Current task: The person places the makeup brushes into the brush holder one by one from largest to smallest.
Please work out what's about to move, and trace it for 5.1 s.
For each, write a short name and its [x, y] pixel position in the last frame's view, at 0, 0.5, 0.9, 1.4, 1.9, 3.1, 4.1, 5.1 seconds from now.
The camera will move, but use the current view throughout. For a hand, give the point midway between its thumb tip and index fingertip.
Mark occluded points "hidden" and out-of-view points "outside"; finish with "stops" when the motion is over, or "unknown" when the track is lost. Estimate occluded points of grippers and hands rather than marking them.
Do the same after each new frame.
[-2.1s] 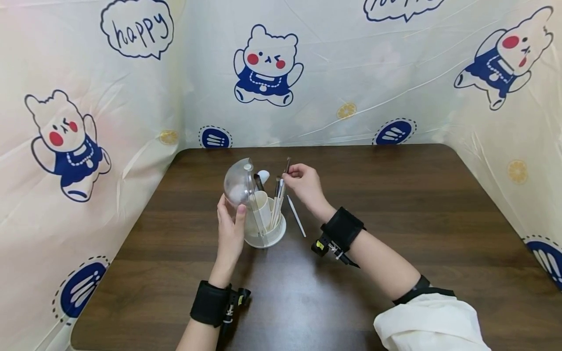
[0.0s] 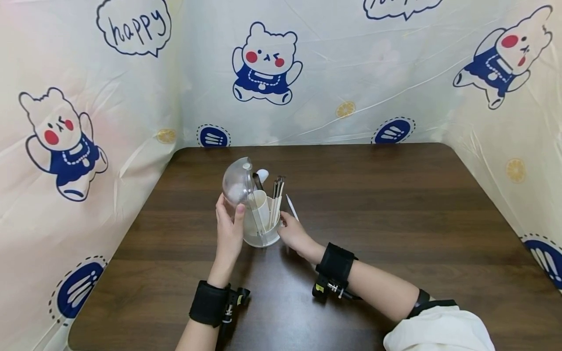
slim pale lavender makeup brush: [295, 214] [295, 214] [295, 214] [295, 214] [295, 214] [295, 214] [295, 215] [289, 189]
right hand: [272, 220] [267, 219] [264, 216] [267, 218] [270, 216] [285, 200] [283, 206] [280, 176]

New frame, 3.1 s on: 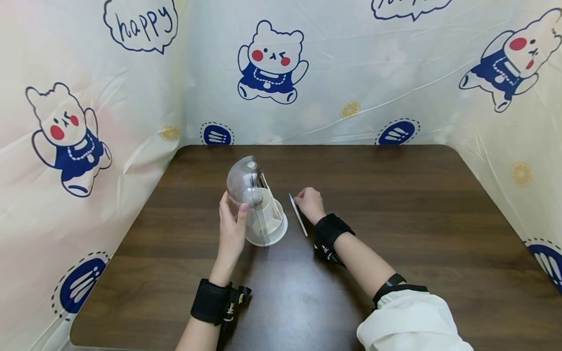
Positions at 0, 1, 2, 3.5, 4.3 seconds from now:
slim pale lavender makeup brush: [299, 214] [299, 215] [293, 189] [275, 209] [279, 208]
right hand: [288, 200] [286, 205] [284, 176] [267, 206] [272, 207]

